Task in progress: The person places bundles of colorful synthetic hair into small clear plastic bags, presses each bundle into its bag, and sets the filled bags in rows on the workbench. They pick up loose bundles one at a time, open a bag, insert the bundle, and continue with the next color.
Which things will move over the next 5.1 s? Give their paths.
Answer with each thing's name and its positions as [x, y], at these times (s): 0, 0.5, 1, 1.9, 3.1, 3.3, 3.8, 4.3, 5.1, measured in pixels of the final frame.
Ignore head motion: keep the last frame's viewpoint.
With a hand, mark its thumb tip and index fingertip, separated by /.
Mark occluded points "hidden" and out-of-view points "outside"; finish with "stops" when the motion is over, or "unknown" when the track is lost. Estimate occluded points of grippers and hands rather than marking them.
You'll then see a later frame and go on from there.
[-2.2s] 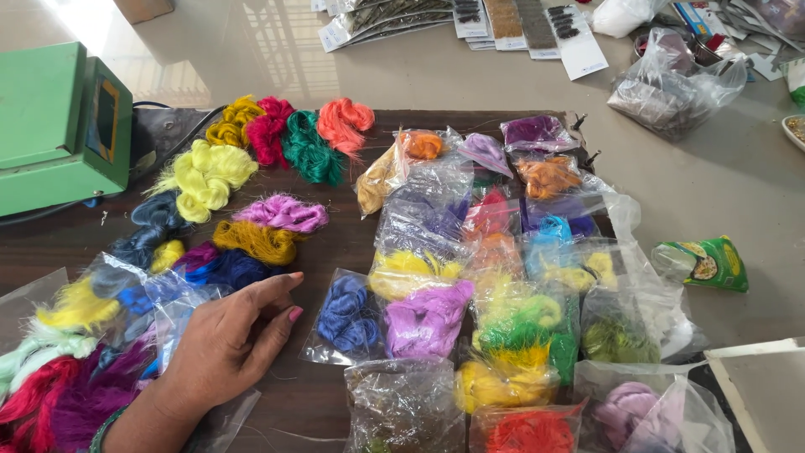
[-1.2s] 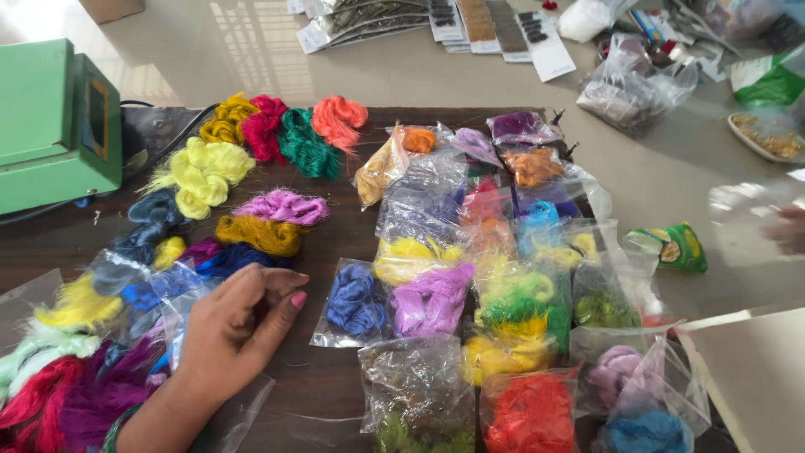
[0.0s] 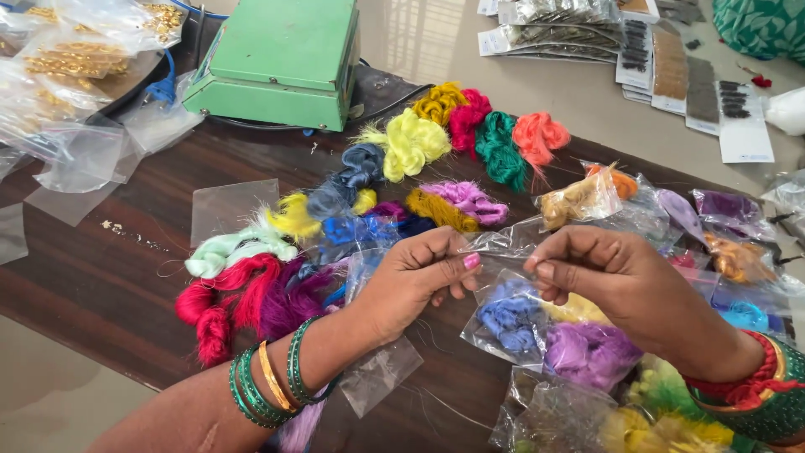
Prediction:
coral orange hair bundle: [538, 137] [538, 137] [538, 137] [538, 137] [538, 137] [538, 137] [538, 137] [536, 152] [520, 234]
small clear plastic bag: [506, 249] [519, 265] [481, 275] [489, 275] [486, 324] [484, 307] [495, 302] [489, 299] [472, 274]
left hand: [472, 261]/[469, 271] [483, 278]/[480, 275] [498, 303]/[485, 272] [488, 284]/[493, 271] [478, 371]/[538, 271] [475, 333]/[522, 259] [482, 333]/[514, 259] [474, 322]/[508, 248] [475, 317]/[493, 227]
right hand: [545, 271]/[532, 274] [557, 257]/[553, 264] [504, 283]/[497, 277] [511, 286]/[491, 250] [531, 364]/[475, 333] [532, 368]/[492, 336] [575, 173]/[567, 150] [533, 154]/[531, 132] [529, 243]/[492, 201]

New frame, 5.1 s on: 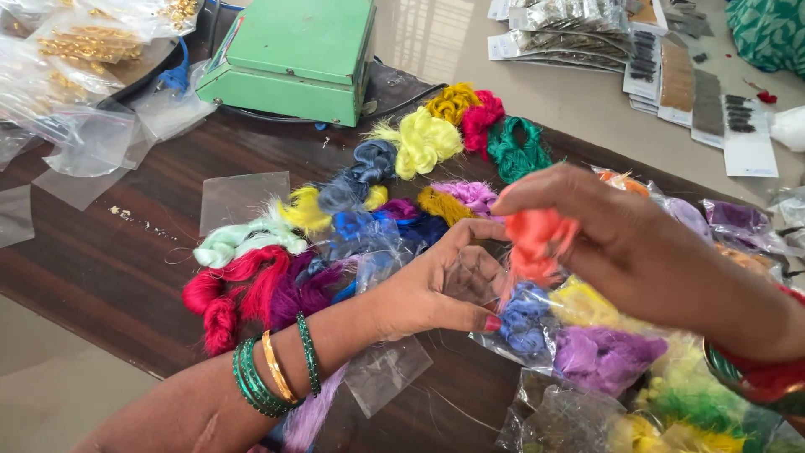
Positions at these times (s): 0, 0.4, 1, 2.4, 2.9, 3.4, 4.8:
coral orange hair bundle: [538, 242] [503, 270] [475, 286] [481, 279] [476, 267] [539, 222] [572, 340]
small clear plastic bag: [484, 279] [490, 291] [477, 293] [481, 275] [477, 264] [539, 221] [575, 341]
left hand: [487, 324]/[508, 232] [484, 333]/[522, 244] [483, 331]/[517, 254] [488, 254]/[497, 261] [465, 228]/[469, 241] [485, 258]/[472, 246] outside
right hand: [547, 252]/[510, 206] [531, 277]/[478, 257] [512, 297]/[506, 268] [537, 327]/[511, 294] [540, 258]/[534, 242] [570, 223]/[548, 226] unknown

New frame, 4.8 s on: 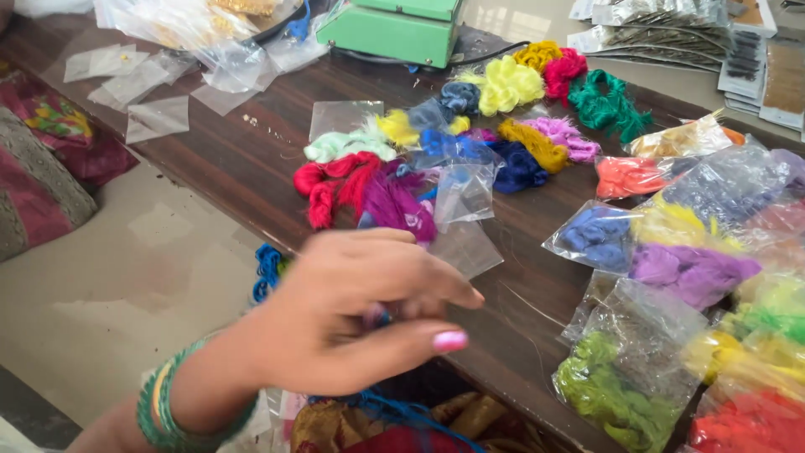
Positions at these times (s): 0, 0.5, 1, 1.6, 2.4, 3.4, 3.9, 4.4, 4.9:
navy blue hair bundle: [517, 166] [517, 166] [517, 166] [517, 166] [517, 166] [517, 166] [517, 166] [560, 170] [593, 215]
small clear plastic bag: [465, 250] [450, 233] [511, 281] [520, 395] [550, 423] [542, 333] [544, 332] [540, 325] [536, 290]
left hand: [444, 334]/[454, 301] [425, 261]/[421, 253] [450, 283]/[457, 276] [504, 428]/[510, 405] [543, 394]/[532, 381] [528, 374]/[579, 249] [518, 383]/[577, 259] [518, 376]/[565, 245] [505, 340]/[538, 208]

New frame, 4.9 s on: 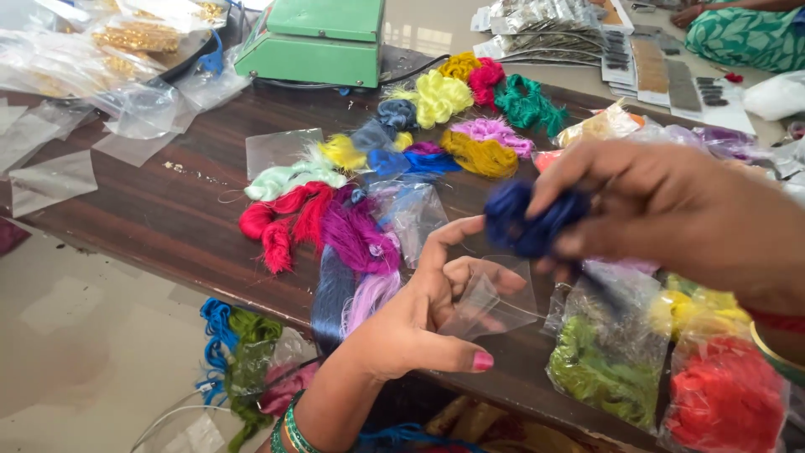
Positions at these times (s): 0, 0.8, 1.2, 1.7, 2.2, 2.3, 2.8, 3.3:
navy blue hair bundle: [533, 220] [492, 302] [478, 292] [473, 294] [496, 323] [498, 325] [549, 307] [538, 293]
small clear plastic bag: [493, 299] [489, 305] [473, 292] [470, 292] [496, 321] [502, 327] [547, 308] [538, 293]
left hand: [476, 361]/[480, 220] [480, 361]/[496, 234] [459, 347]/[504, 251] [486, 323]/[504, 271] [481, 295]/[497, 299] [487, 307]/[496, 308] [481, 284]/[485, 261] [492, 337]/[529, 292]
right hand: [575, 232]/[546, 204] [523, 299]/[517, 275] [572, 319]/[508, 300] [537, 343]/[495, 308] [535, 396]/[534, 361] [533, 394]/[566, 346] [576, 337]/[556, 311] [561, 337]/[569, 287]

